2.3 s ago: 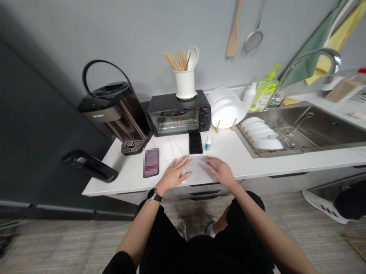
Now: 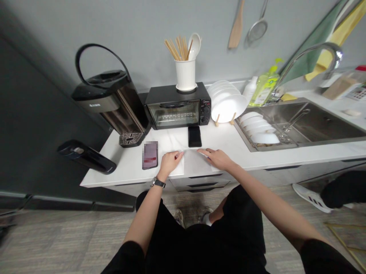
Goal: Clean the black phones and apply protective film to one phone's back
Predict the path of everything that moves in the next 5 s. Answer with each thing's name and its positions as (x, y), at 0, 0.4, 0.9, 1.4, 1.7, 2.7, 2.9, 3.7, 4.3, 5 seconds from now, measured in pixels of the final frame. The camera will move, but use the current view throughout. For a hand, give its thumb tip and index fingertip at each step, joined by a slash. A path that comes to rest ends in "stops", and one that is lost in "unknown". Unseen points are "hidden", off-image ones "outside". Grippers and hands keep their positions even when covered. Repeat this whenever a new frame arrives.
small white bottle with blue label: (203, 152) (205, 152) (204, 151) (205, 157) (204, 174) (217, 130) stops
black smartphone: (194, 136) (194, 136) (194, 136) (194, 136) (194, 136) (194, 136) (194, 136) (190, 136) (201, 170) (201, 179)
left hand: (183, 153)/(179, 161) (182, 153)/(179, 161) (182, 153)/(179, 161) (181, 152)/(178, 161) (199, 175)/(189, 178) (195, 176)/(196, 165) (192, 170)/(193, 160) (188, 146)/(185, 138) (192, 180)/(194, 164) (191, 191)/(191, 166)
right hand: (207, 157)/(198, 150) (211, 156)/(200, 150) (210, 157)/(199, 150) (206, 160)/(199, 155) (207, 175)/(196, 168) (211, 134)/(218, 120) (215, 138)/(227, 126) (224, 143)/(221, 143) (208, 153)/(201, 161) (208, 157)/(199, 167)

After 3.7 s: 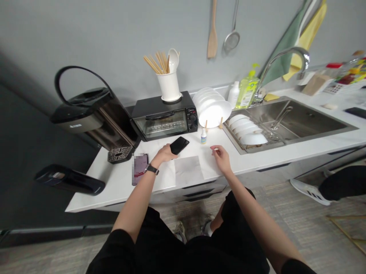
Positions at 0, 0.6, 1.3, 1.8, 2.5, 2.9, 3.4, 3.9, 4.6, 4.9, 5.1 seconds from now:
gray cleaning cloth: (189, 171) (189, 171) (189, 171) (189, 171) (189, 171) (189, 171) (189, 171) (189, 171) (191, 170) (191, 170) (203, 161)
black smartphone: (179, 145) (191, 180) (190, 190) (189, 190) (196, 193) (168, 169) (185, 147) (182, 148) stops
translucent gray phone case: hidden hidden hidden hidden (207, 181) (211, 195) (225, 208) (212, 195) (167, 187) (164, 186) (172, 181)
left hand: (178, 156)/(175, 148) (184, 192)/(183, 175) (182, 205)/(180, 178) (188, 206)/(178, 178) (199, 208)/(190, 182) (176, 178)/(163, 162) (184, 154)/(183, 142) (188, 174)/(187, 158) (167, 198)/(156, 180) (163, 197)/(154, 181) (170, 191)/(161, 175)
right hand: (213, 149)/(211, 149) (196, 162)/(190, 170) (195, 167)/(188, 177) (201, 178)/(195, 176) (208, 180)/(205, 175) (227, 183)/(224, 180) (241, 200)/(238, 190) (225, 187)/(224, 179) (197, 157)/(199, 150) (197, 160)/(198, 162) (213, 153)/(211, 156)

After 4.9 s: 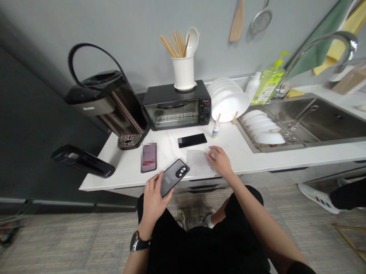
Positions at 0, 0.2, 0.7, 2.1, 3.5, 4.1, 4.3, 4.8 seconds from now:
gray cleaning cloth: (200, 164) (214, 156) (204, 157) (194, 162) (205, 154) (203, 161) (210, 155) (192, 161)
translucent gray phone case: (173, 177) (180, 173) (196, 163) (203, 161) (198, 161) (202, 160) stops
left hand: (171, 187)/(163, 171) (178, 183)/(171, 165) (194, 172)/(190, 152) (190, 171)/(188, 151) (195, 172)/(191, 150) (196, 174)/(191, 151) (196, 173)/(191, 151) (191, 171)/(190, 151)
right hand: (207, 154)/(208, 157) (226, 149)/(224, 152) (206, 166)/(204, 157) (191, 176)/(187, 171) (197, 165)/(202, 153) (202, 174)/(200, 167) (210, 167)/(209, 158) (184, 176)/(184, 172)

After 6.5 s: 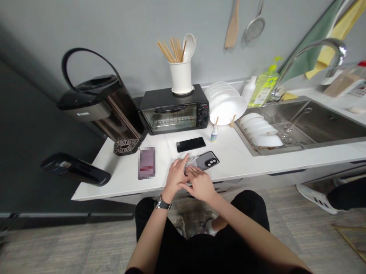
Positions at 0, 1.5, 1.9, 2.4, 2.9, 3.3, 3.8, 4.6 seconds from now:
gray cleaning cloth: (192, 162) (191, 161) (208, 161) (200, 167) (206, 161) (201, 167) (195, 163) (192, 168)
left hand: (190, 173)/(190, 154) (192, 174)/(191, 154) (197, 176)/(194, 155) (196, 176)/(192, 154) (196, 174)/(193, 155) (196, 176)/(192, 156) (195, 174)/(192, 154) (193, 174)/(193, 155)
right hand: (181, 182)/(184, 171) (184, 179)/(185, 172) (208, 172)/(210, 159) (204, 180)/(203, 170) (194, 171)/(202, 160) (201, 181)/(199, 172) (183, 176)/(190, 163) (182, 180)/(189, 166)

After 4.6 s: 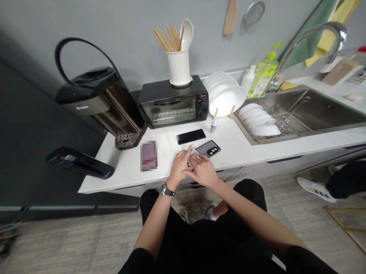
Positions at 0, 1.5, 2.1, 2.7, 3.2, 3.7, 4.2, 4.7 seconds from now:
gray cleaning cloth: (193, 157) (194, 155) (197, 152) (210, 150) (194, 153) (209, 146) (204, 152) (193, 155)
right hand: (183, 168)/(189, 156) (187, 166)/(188, 159) (190, 162)/(193, 152) (209, 160)/(209, 152) (188, 165)/(189, 158) (205, 155)/(207, 146) (206, 163)/(205, 155) (189, 167)/(190, 157)

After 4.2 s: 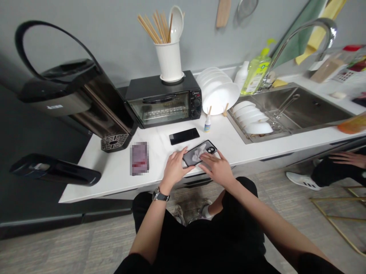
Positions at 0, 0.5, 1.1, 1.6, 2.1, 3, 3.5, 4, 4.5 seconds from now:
gray cleaning cloth: (198, 154) (187, 156) (190, 153) (205, 147) (196, 155) (203, 148) (204, 150) (192, 158) (188, 160)
right hand: (201, 165)/(200, 157) (183, 170)/(185, 160) (187, 166)/(187, 156) (203, 156)/(205, 147) (199, 168)/(197, 159) (200, 156)/(201, 148) (204, 158)/(205, 152) (197, 168)/(194, 162) (184, 171)/(182, 164)

